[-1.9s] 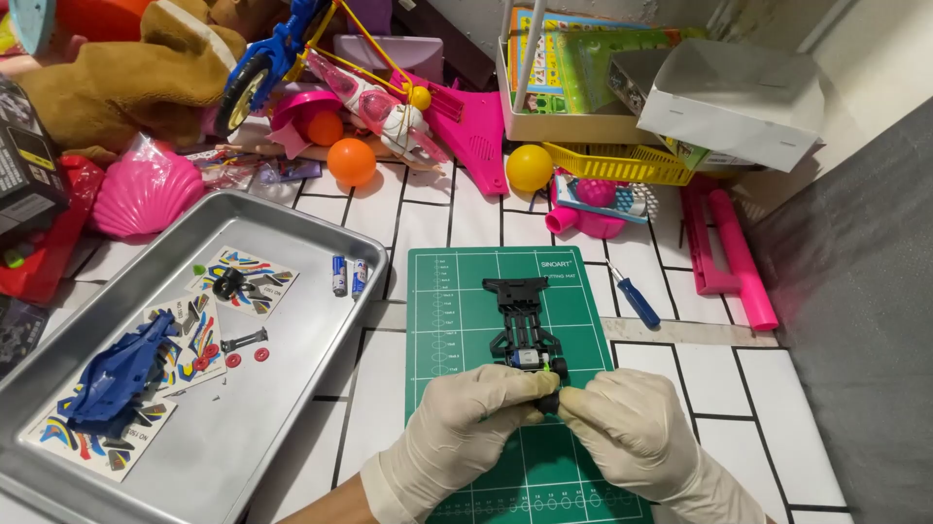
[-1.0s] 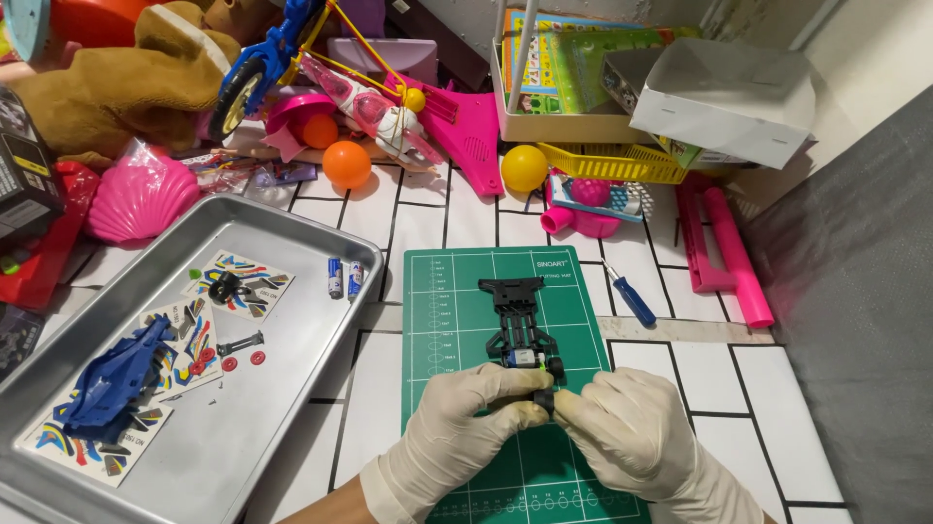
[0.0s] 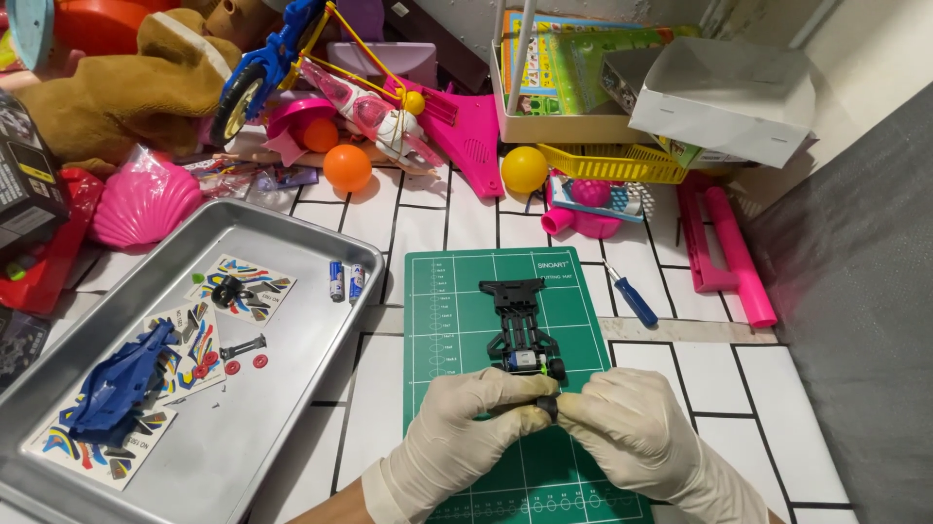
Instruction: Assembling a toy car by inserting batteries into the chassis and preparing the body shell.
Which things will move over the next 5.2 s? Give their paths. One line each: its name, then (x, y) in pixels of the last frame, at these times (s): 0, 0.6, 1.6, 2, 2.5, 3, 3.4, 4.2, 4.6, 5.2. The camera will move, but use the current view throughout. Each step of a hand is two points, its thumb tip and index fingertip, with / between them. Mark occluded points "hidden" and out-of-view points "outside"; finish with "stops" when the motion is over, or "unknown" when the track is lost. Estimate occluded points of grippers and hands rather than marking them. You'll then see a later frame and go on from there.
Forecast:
left hand: (548, 421)/(549, 385) (548, 420)/(548, 387) (553, 435)/(547, 389) (554, 434)/(550, 390) (552, 441)/(548, 393) (549, 421)/(553, 380) (547, 431)/(545, 387) (528, 430)/(527, 409) (545, 449)/(540, 415) (552, 433)/(564, 396)

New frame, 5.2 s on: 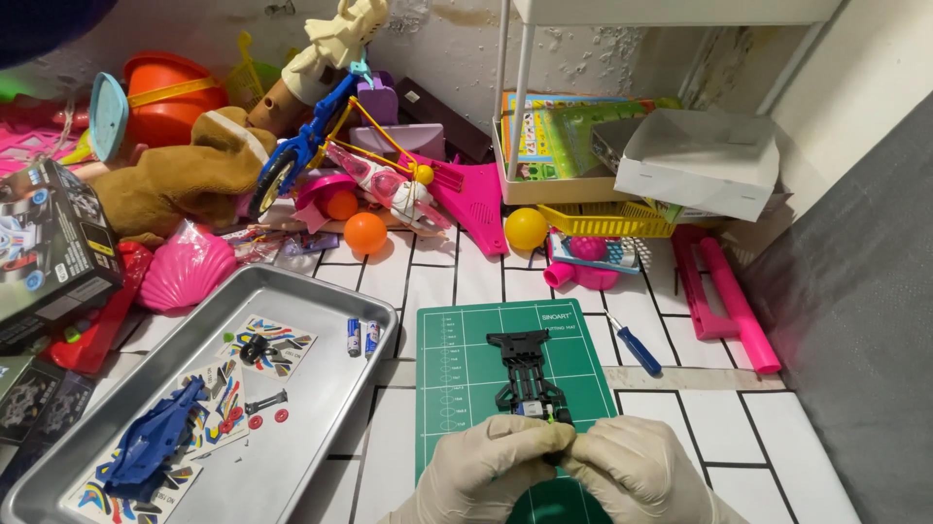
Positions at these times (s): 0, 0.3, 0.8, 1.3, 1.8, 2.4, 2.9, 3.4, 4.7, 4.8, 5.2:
black toy car chassis: (528, 387) (528, 387) (528, 387) (528, 387) (528, 387) (528, 387) (528, 387) (528, 387) (531, 427) stops
black wheel with metal axle: (554, 456) (555, 448) (551, 462) (548, 447) (544, 447) (542, 451) (563, 404) (574, 362) (566, 380) stops
left hand: (555, 471)/(563, 432) (551, 460)/(556, 416) (552, 479)/(546, 453) (548, 462)/(554, 426) (542, 464)/(554, 426) (555, 472)/(539, 430) (516, 413)/(516, 401) (250, 329)/(244, 298) (474, 402)/(487, 379) (475, 394)/(484, 382) (484, 398)/(495, 375)
right hand: (560, 458)/(572, 459) (564, 459)/(563, 447) (553, 461)/(565, 468) (558, 448)/(566, 450) (565, 449)/(559, 431) (553, 449)/(549, 440) (566, 412)/(559, 398) (577, 357)/(569, 348) (571, 373)/(561, 369) (571, 380)/(562, 376) (577, 388)/(559, 377)

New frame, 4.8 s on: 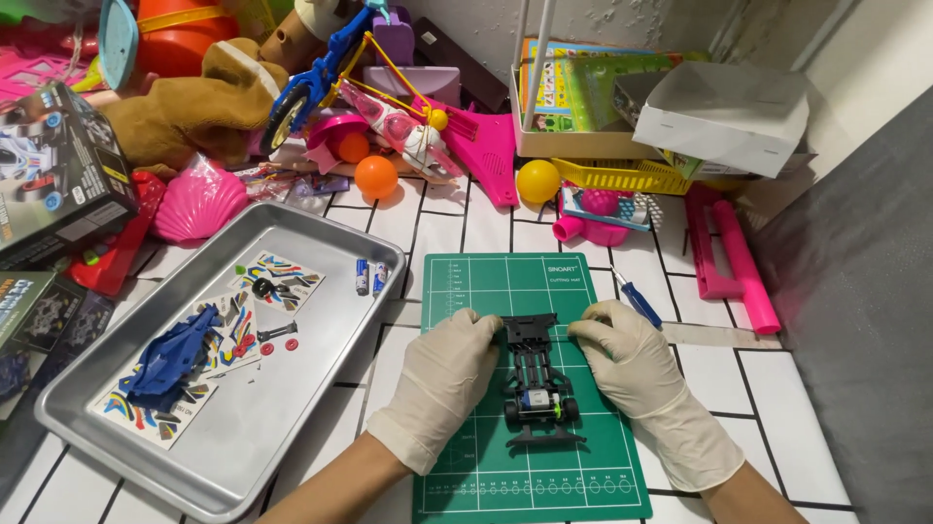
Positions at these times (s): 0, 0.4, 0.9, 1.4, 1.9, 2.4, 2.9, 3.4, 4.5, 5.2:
black toy car chassis: (535, 380) (535, 380) (537, 384) (537, 385) (539, 388) (539, 392) stops
small black wheel hub: (500, 335) (502, 340) (504, 343) (503, 345) (506, 348) (508, 348) (504, 351) (501, 353) (505, 350) (494, 348)
left hand: (484, 341)/(493, 330) (492, 346)/(504, 325) (494, 350)/(507, 326) (496, 354)/(508, 329) (502, 357)/(511, 332) (505, 356)/(516, 333) (506, 363)/(514, 340) (507, 365)/(509, 341) (505, 358)/(513, 337) (494, 360)/(499, 336)
right hand: (578, 334)/(569, 330) (583, 341)/(566, 330) (571, 347)/(558, 332) (569, 350)/(566, 331) (562, 355)/(562, 334) stops

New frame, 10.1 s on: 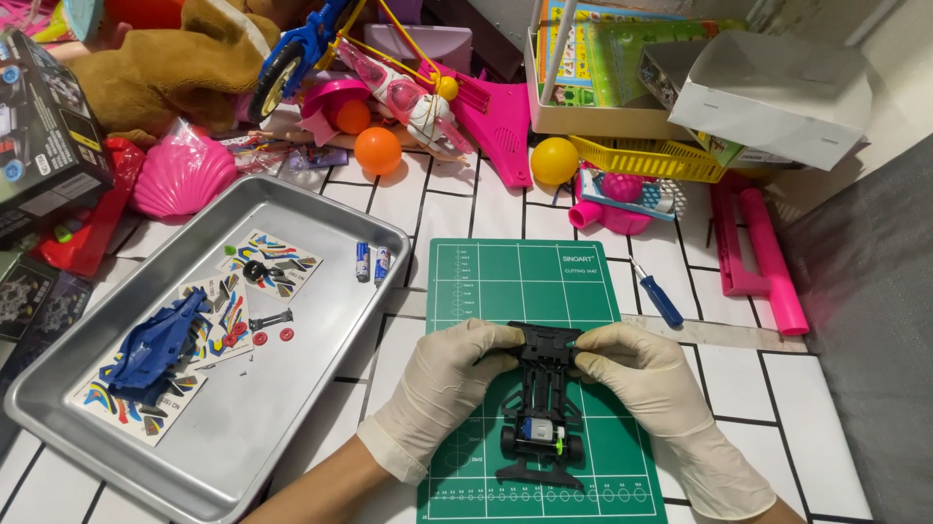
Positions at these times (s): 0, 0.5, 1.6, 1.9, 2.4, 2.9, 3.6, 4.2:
black toy car chassis: (544, 403) (545, 405) (551, 396) (560, 396) (577, 397) stops
black wheel with metal axle: (582, 352) (581, 354) (590, 346) (598, 348) (613, 352) stops
small black wheel hub: (515, 351) (516, 353) (522, 345) (532, 344) (546, 345) (545, 345) (545, 345) hidden
black rubber tire: (254, 271) (254, 271) (254, 271) (254, 271) (254, 271) (255, 268) (525, 334) (536, 352)
left hand: (509, 361)/(520, 339) (512, 363)/(521, 343) (524, 361)/(525, 331) (537, 360)/(535, 329) (534, 369)/(532, 331) (257, 294)/(270, 258) (529, 352)/(530, 313) (532, 367)/(531, 332)
right hand: (576, 360)/(577, 347) (574, 361)/(586, 352) (584, 355)/(596, 299) (581, 339)/(581, 303) (554, 355)/(577, 321) (555, 352)/(585, 307) (552, 350)/(577, 310) (547, 357)/(571, 314)

